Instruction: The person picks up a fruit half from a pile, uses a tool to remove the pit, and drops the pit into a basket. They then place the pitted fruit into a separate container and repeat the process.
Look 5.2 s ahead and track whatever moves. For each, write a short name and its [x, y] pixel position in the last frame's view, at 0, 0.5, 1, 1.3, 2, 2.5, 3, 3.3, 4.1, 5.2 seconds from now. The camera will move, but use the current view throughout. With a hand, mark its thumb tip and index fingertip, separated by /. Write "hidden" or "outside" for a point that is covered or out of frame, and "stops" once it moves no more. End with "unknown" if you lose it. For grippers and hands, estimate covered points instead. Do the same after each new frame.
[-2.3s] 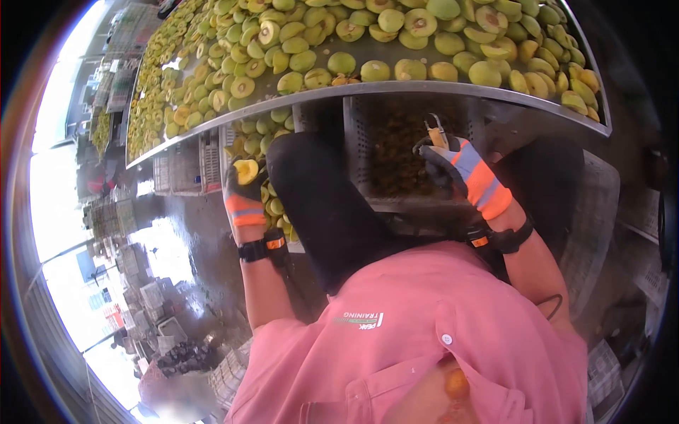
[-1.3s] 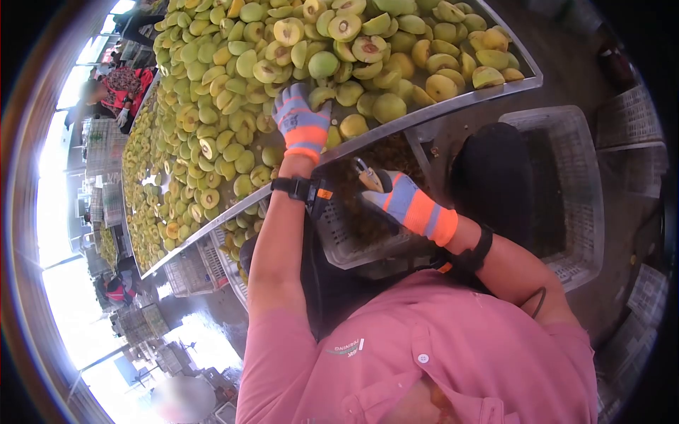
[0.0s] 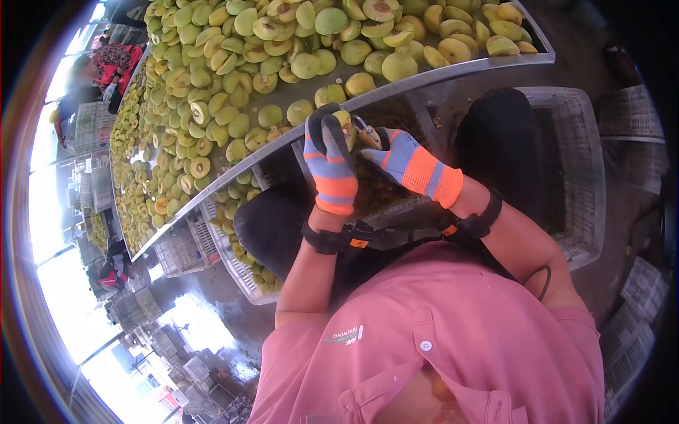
wooden-handled pitting tool: [367, 134] [367, 140] [369, 151] [369, 150] [376, 157] [378, 167] [381, 176] [370, 184] [369, 154] [370, 156]
green fruit half: [344, 129] [347, 124] [351, 130] [355, 132] [364, 146] [363, 145] [371, 162] [360, 169] [216, 250] hidden
left hand: [329, 120]/[335, 109] [344, 127]/[343, 111] [348, 136]/[347, 118] [348, 131]/[352, 118] [363, 132]/[372, 131] [358, 145]/[365, 130] [364, 144]/[380, 144] [351, 160]/[359, 147] [204, 246]/[209, 241] [322, 69]/[299, 46]
right hand: [359, 155]/[359, 149] [359, 164]/[355, 153] [360, 170]/[359, 162] [368, 173]/[368, 168] [375, 181]/[382, 170] [376, 194]/[372, 197] [386, 199]/[383, 207] [379, 205]/[374, 217] [360, 176]/[363, 176] [369, 177]/[364, 171]

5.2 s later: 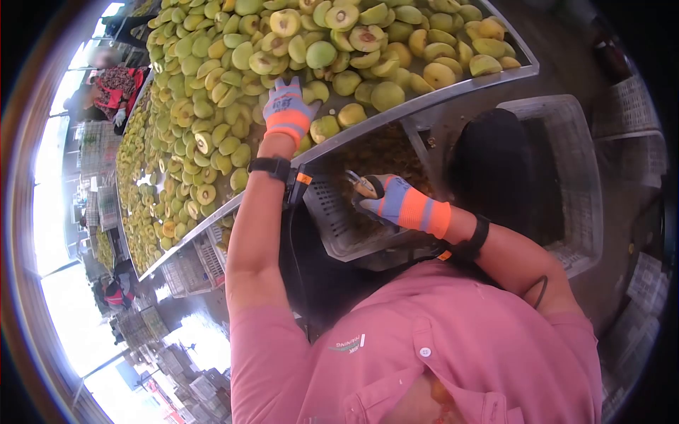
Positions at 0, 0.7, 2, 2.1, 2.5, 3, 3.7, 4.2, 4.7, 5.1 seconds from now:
wooden-handled pitting tool: [362, 184] [357, 170] [359, 164] [370, 144] [353, 168] [359, 168] [361, 178] [361, 177] [359, 173] [368, 182]
green fruit half: hidden [327, 166] [329, 168] [333, 169] [339, 161] [339, 168] [349, 172] [351, 173] [353, 170] [362, 175]
left hand: [316, 102]/[293, 79] [350, 171]/[328, 149] [345, 165]/[331, 152] [348, 166]/[334, 151] [341, 162]/[336, 153] [328, 159]/[329, 149] [336, 163]/[346, 158] [337, 161]/[347, 158] [335, 156]/[347, 154] [356, 160]/[361, 156]
right hand: [362, 205]/[358, 199] [351, 193]/[346, 186] [354, 182]/[350, 174] [355, 168]/[352, 156] [346, 179]/[346, 160] [352, 188]/[358, 179] [366, 197]/[367, 180] [360, 198]/[359, 185] [361, 194]/[364, 182] [363, 203]/[372, 205]

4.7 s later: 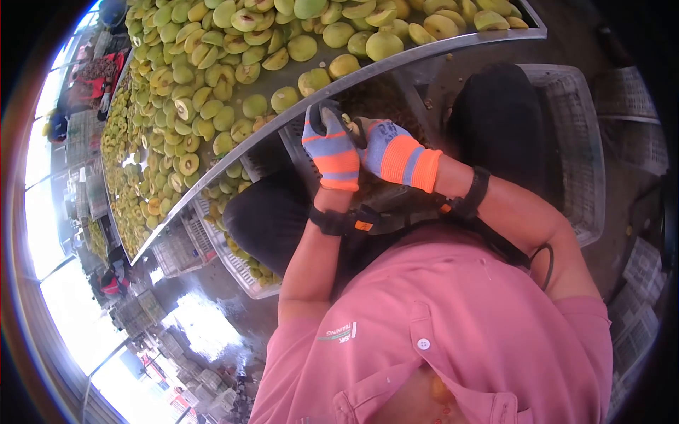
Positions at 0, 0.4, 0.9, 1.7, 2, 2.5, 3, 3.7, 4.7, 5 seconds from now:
wooden-handled pitting tool: [353, 127] [364, 134] [364, 145] [365, 125] [356, 130] [353, 147] [351, 148] [355, 122] [354, 137] [352, 138]
green fruit half: [347, 122] [358, 126] [353, 127] [263, 168] [195, 242] hidden hidden hidden hidden hidden
green fruit half: [255, 106] [255, 106] [255, 106] [255, 106] [255, 106] [255, 106] [255, 101] [325, 124] [337, 127] [340, 129]
left hand: [326, 107]/[339, 105] [350, 109]/[355, 105] [350, 121]/[358, 116] [248, 165]/[251, 150] [198, 236]/[190, 232] [244, 237]/[237, 238] [262, 102]/[240, 92] [330, 125]/[322, 99] [328, 116]/[335, 110] [329, 117]/[334, 114]
right hand: [356, 150]/[358, 137] [358, 158]/[368, 160] [364, 173]/[376, 176] [351, 145]/[351, 151] [350, 151]/[352, 153] [352, 168]/[352, 165] [355, 169]/[353, 157] [353, 145]/[350, 131] [357, 157]/[354, 150] [355, 160]/[352, 151]

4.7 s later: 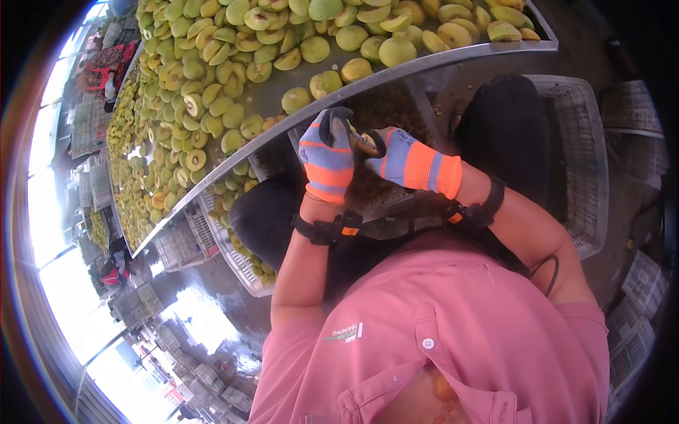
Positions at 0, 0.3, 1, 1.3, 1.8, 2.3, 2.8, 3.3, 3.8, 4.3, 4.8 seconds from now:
wooden-handled pitting tool: [365, 142] [363, 143] [365, 147] [375, 149] [371, 149] [377, 169] [365, 158] [359, 170] [357, 172] [362, 153] [361, 132]
green fruit half: [349, 131] [351, 134] [354, 133] [365, 132] [360, 128] [354, 160] [220, 206] [240, 242] hidden hidden hidden
green fruit half: [253, 126] [253, 126] [253, 126] [253, 126] [253, 126] [253, 126] [253, 126] [253, 126] [251, 125] [268, 116] [332, 129]
left hand: [340, 120]/[347, 114] [341, 121]/[346, 119] [340, 123]/[347, 114] [358, 118]/[369, 118] [353, 120]/[363, 117] [350, 139]/[364, 136] [229, 206]/[217, 197] [244, 241]/[239, 236] [239, 122]/[228, 120] [262, 124]/[253, 105] [317, 123]/[332, 104]
right hand: [368, 162]/[365, 155] [365, 165]/[362, 156] [357, 168]/[360, 161] [372, 172]/[377, 175] [366, 174]/[381, 180] [383, 191]/[381, 200] [364, 184]/[369, 181] [364, 193]/[363, 185] [365, 192]/[365, 182] [365, 176]/[359, 166] [360, 156]/[354, 143]

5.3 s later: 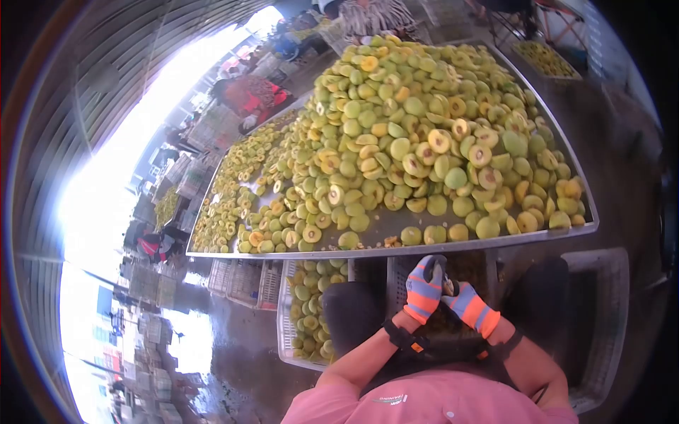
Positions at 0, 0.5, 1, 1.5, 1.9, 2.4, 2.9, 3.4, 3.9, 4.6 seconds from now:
wooden-handled pitting tool: [449, 286] [448, 291] [449, 289] [451, 288] [453, 293] [452, 293] [453, 293] [451, 296] [444, 305] [436, 301]
green fruit half: hidden hidden hidden [439, 274] [445, 282] [446, 285] [448, 287] [448, 279] [434, 295] [310, 290]
left hand: [439, 266]/[444, 260] [438, 276]/[443, 265] [441, 275]/[446, 266] [444, 271]/[449, 267] [445, 282]/[452, 271] [446, 280]/[452, 271] [451, 274]/[455, 277] [446, 276]/[453, 272] [437, 290]/[442, 284] [299, 281]/[304, 276]
right hand: [438, 296]/[436, 290] [435, 305]/[431, 296] [440, 302]/[439, 301] [440, 306]/[441, 307] [444, 306]/[448, 312] [449, 309]/[450, 309] [449, 311]/[452, 313] [444, 313]/[443, 314] [446, 318]/[439, 326] [431, 315]/[430, 313]

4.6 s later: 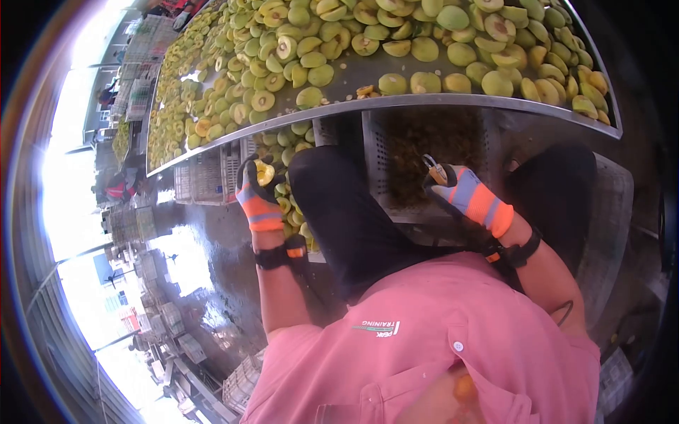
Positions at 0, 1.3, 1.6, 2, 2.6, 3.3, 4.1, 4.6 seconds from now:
wooden-handled pitting tool: [435, 171] [434, 144] [462, 120] [462, 124] [450, 141] [447, 134] [476, 121] [455, 123]
green fruit half: [310, 99] [300, 90] [427, 131] [429, 118] [435, 123] [434, 124] [448, 116] [427, 136]
left hand: [249, 163]/[255, 154] [302, 87]/[298, 80] [431, 113]/[435, 105] [435, 107]/[437, 96] [436, 109]/[443, 105] [429, 106]/[442, 105] [446, 115]/[448, 91] [437, 124]/[441, 110]
right hand: [430, 189]/[429, 186] [427, 159]/[424, 151] [448, 133]/[437, 135] [450, 133]/[438, 130] [439, 152]/[437, 158] [437, 151]/[436, 145] [458, 124]/[451, 126] [443, 140]/[447, 123]

